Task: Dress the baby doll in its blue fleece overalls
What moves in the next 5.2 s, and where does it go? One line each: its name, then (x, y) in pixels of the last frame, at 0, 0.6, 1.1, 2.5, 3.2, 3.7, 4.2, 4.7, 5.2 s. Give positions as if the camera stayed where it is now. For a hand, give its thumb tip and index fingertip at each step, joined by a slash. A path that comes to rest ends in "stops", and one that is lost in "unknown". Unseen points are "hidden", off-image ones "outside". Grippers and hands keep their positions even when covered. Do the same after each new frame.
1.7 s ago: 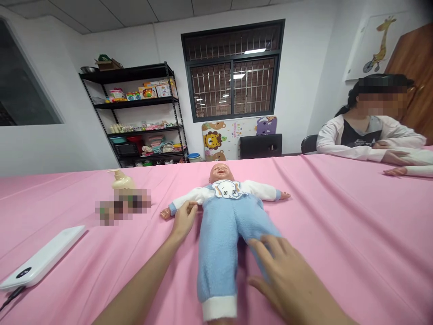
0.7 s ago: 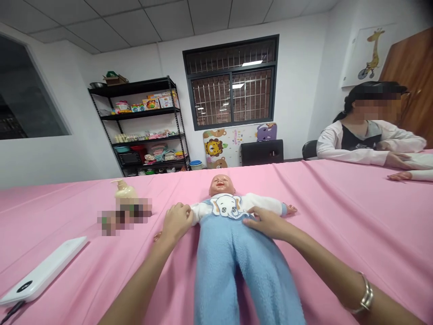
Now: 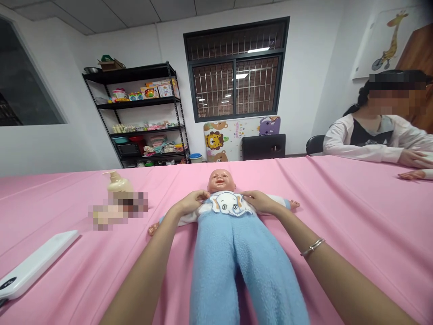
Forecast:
left hand: (206, 207)/(212, 202) (202, 197)/(206, 196) (213, 201)/(220, 198) (201, 199)/(202, 200) (206, 197)/(206, 199) (212, 197)/(211, 198) (210, 195)/(209, 198) (206, 194)/(210, 191) (209, 198)/(213, 197)
right hand: (243, 198)/(236, 197) (243, 199)/(237, 197) (243, 199)/(236, 198) (245, 198)/(237, 197) (246, 198)/(237, 197) (246, 198)/(237, 196) (246, 197)/(243, 197) (249, 193)/(247, 192) (249, 194)/(244, 192)

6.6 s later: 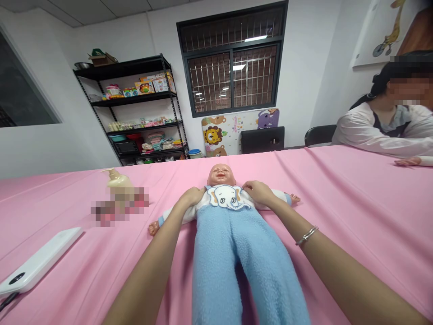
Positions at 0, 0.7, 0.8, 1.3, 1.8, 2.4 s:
left hand: (207, 188)/(203, 196) (206, 195)/(208, 195) (204, 196)/(208, 194) (206, 190)/(206, 191) (206, 192)/(207, 190) (205, 188)/(203, 190)

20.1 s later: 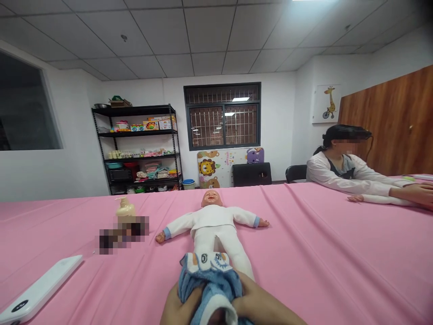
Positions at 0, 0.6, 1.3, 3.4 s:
blue fleece overalls: (210, 287) (217, 256) (215, 249) (221, 264)
right hand: (223, 320)/(206, 270) (229, 250)/(216, 243) (223, 218)/(219, 226) (233, 218)/(234, 206)

